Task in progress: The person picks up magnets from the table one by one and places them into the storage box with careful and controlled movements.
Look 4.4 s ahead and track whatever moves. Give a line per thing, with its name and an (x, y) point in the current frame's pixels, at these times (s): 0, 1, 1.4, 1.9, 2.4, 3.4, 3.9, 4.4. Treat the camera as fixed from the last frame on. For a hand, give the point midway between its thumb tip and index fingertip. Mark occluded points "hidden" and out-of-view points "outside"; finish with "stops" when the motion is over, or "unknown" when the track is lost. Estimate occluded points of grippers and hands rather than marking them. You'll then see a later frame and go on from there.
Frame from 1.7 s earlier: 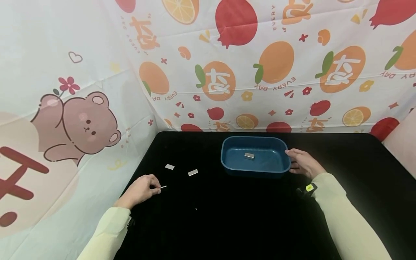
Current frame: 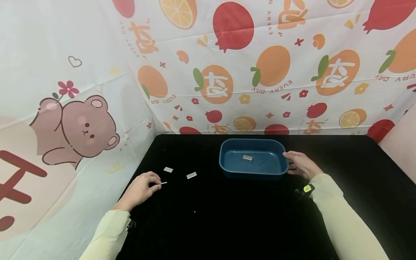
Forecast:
small flat silver magnet: (162, 183) (168, 178) (177, 174) (183, 169) (189, 164) (192, 163) (195, 163) (196, 161)
left hand: (149, 188) (154, 183) (163, 178) (170, 173) (176, 168) (179, 167) (182, 166) (183, 165)

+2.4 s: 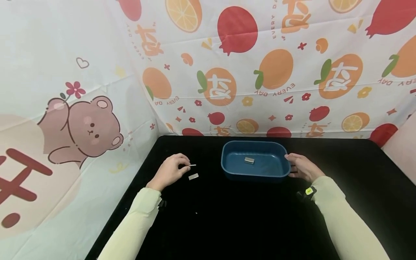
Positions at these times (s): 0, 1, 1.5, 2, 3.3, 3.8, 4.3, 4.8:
small flat silver magnet: (192, 165) (194, 164) (197, 164) (199, 162) (205, 157) (212, 155) (218, 153) (223, 150)
left hand: (179, 169) (182, 167) (185, 167) (186, 166) (193, 160) (199, 158) (205, 155) (210, 153)

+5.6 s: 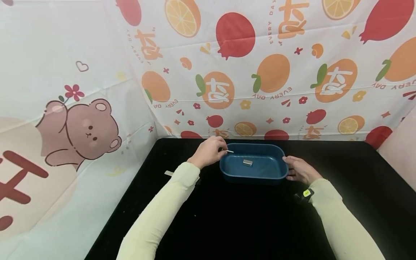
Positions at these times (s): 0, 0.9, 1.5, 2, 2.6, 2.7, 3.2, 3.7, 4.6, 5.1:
small flat silver magnet: (229, 151) (231, 150) (237, 150) (239, 151) (243, 151) (244, 151) (247, 150) (248, 150) (250, 153) (248, 159)
left hand: (216, 153) (218, 151) (225, 151) (226, 152) (230, 153) (230, 152) (235, 151) stops

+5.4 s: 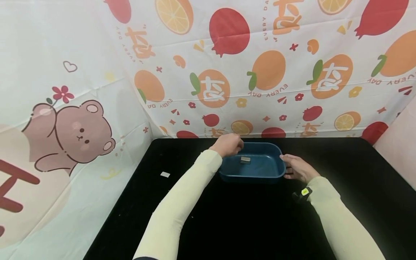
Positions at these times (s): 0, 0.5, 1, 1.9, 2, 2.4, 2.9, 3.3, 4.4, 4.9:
left hand: (231, 150) (228, 150) (221, 150) (189, 153) (183, 154) (173, 159) (166, 162) (164, 165) (171, 174) (171, 176)

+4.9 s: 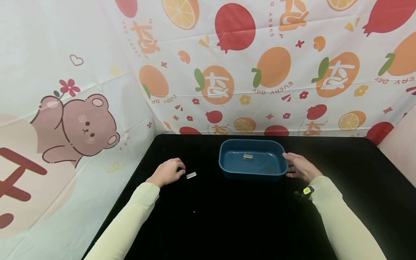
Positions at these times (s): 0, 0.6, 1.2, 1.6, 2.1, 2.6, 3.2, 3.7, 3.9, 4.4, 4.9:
small flat silver magnet: (191, 176) (191, 176) (192, 175) (192, 175) (190, 173) (190, 173) (191, 173) (192, 170) (191, 165) (191, 159) (198, 149)
left hand: (173, 172) (174, 172) (178, 176) (177, 177) (176, 178) (177, 178) (178, 177) (178, 174) (177, 169) (177, 162) (185, 153)

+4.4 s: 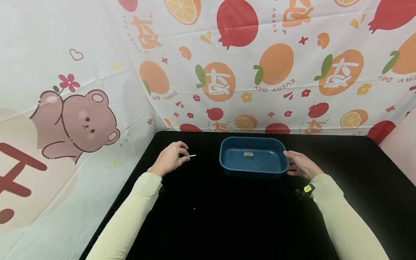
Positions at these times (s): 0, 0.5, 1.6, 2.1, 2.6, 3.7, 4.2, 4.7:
small flat silver magnet: (192, 156) (198, 146) (211, 139) (218, 138) (227, 133) (231, 134) (233, 134) (235, 133)
left hand: (178, 160) (185, 150) (197, 142) (204, 141) (214, 134) (218, 135) (220, 134) (222, 133)

